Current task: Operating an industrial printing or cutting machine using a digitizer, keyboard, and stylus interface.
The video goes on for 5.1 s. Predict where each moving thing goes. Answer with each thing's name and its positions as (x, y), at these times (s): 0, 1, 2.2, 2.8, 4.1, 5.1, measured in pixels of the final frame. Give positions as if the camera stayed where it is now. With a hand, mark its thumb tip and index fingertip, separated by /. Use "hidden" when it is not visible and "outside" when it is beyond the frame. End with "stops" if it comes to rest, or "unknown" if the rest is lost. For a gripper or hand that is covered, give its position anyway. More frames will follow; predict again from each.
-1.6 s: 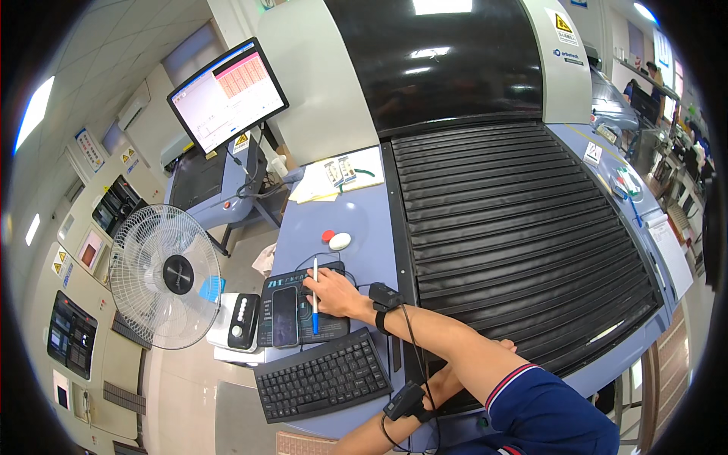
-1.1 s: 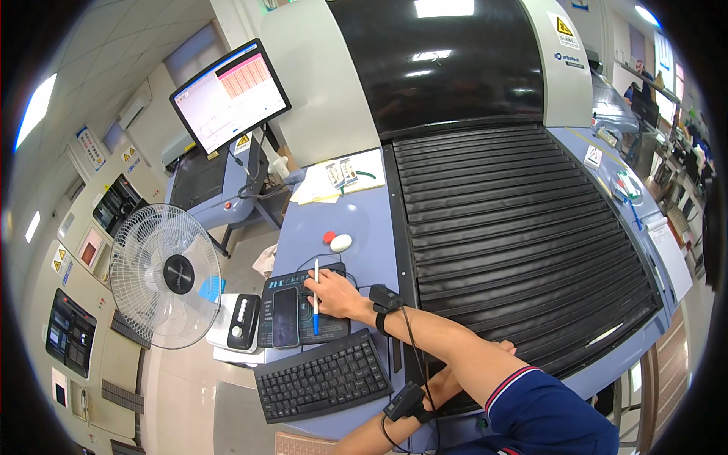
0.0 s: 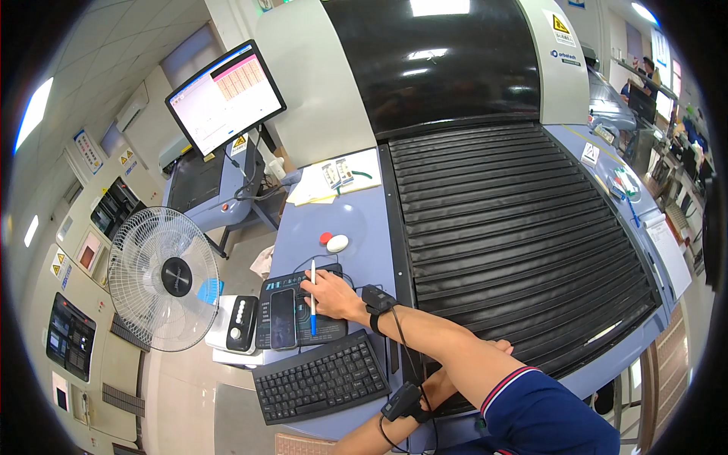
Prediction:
left hand: (507, 352)/(503, 351) (325, 424)/(326, 421) (304, 387)/(291, 380) stops

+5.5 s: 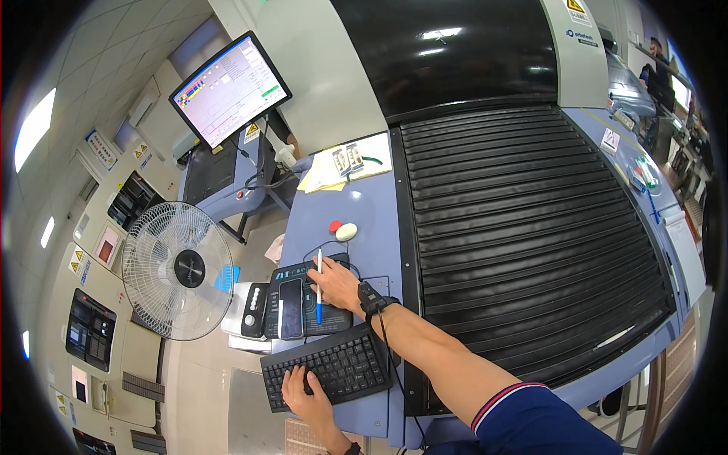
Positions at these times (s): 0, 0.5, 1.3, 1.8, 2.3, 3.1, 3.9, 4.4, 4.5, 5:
left hand: (310, 375)/(302, 369) (309, 375)/(297, 369) (308, 374)/(297, 368) (310, 375)/(303, 370) (310, 375)/(303, 370) (309, 375)/(303, 370) (310, 375)/(304, 370) (310, 376)/(304, 370) (310, 376)/(304, 370) (368, 386)/(367, 384)

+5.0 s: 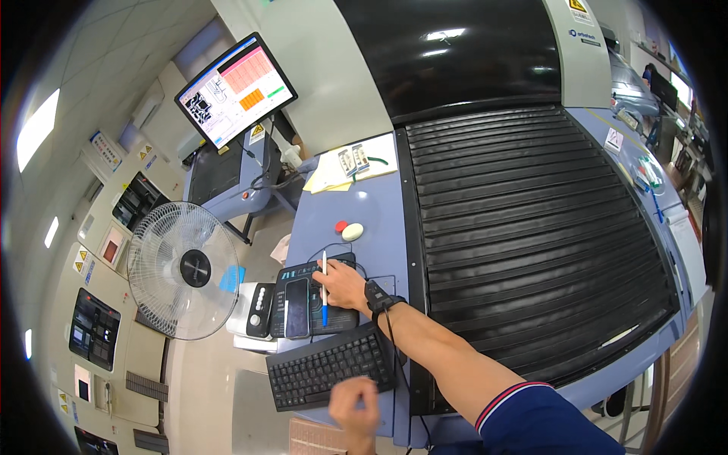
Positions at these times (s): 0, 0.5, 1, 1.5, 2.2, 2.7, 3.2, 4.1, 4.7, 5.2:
left hand: (372, 387)/(371, 385) (524, 410)/(528, 397) (512, 385)/(520, 379) (469, 397)/(475, 394) (465, 398)/(469, 397) (461, 395)/(464, 395) (450, 392)/(452, 394) (438, 396)/(441, 400) stops

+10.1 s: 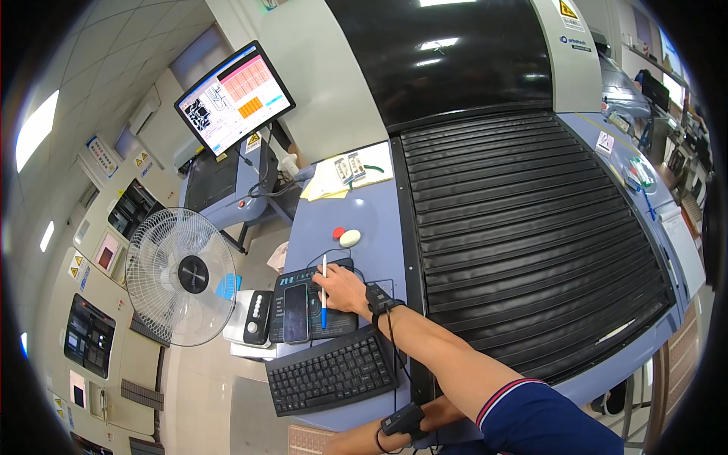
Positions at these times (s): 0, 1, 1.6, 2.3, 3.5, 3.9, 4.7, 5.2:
white pen with blue cap: (324, 291) (338, 289) (339, 287) (327, 290) (320, 292) (321, 292) (327, 291) (321, 293)
black wired mouse: (334, 275) (350, 274) (351, 272) (338, 274) (331, 276) (332, 276) (337, 275) (331, 277)
right hand: (323, 294)/(319, 280) (337, 292)/(334, 278) (338, 291)/(334, 277) (326, 294)/(322, 280) stops

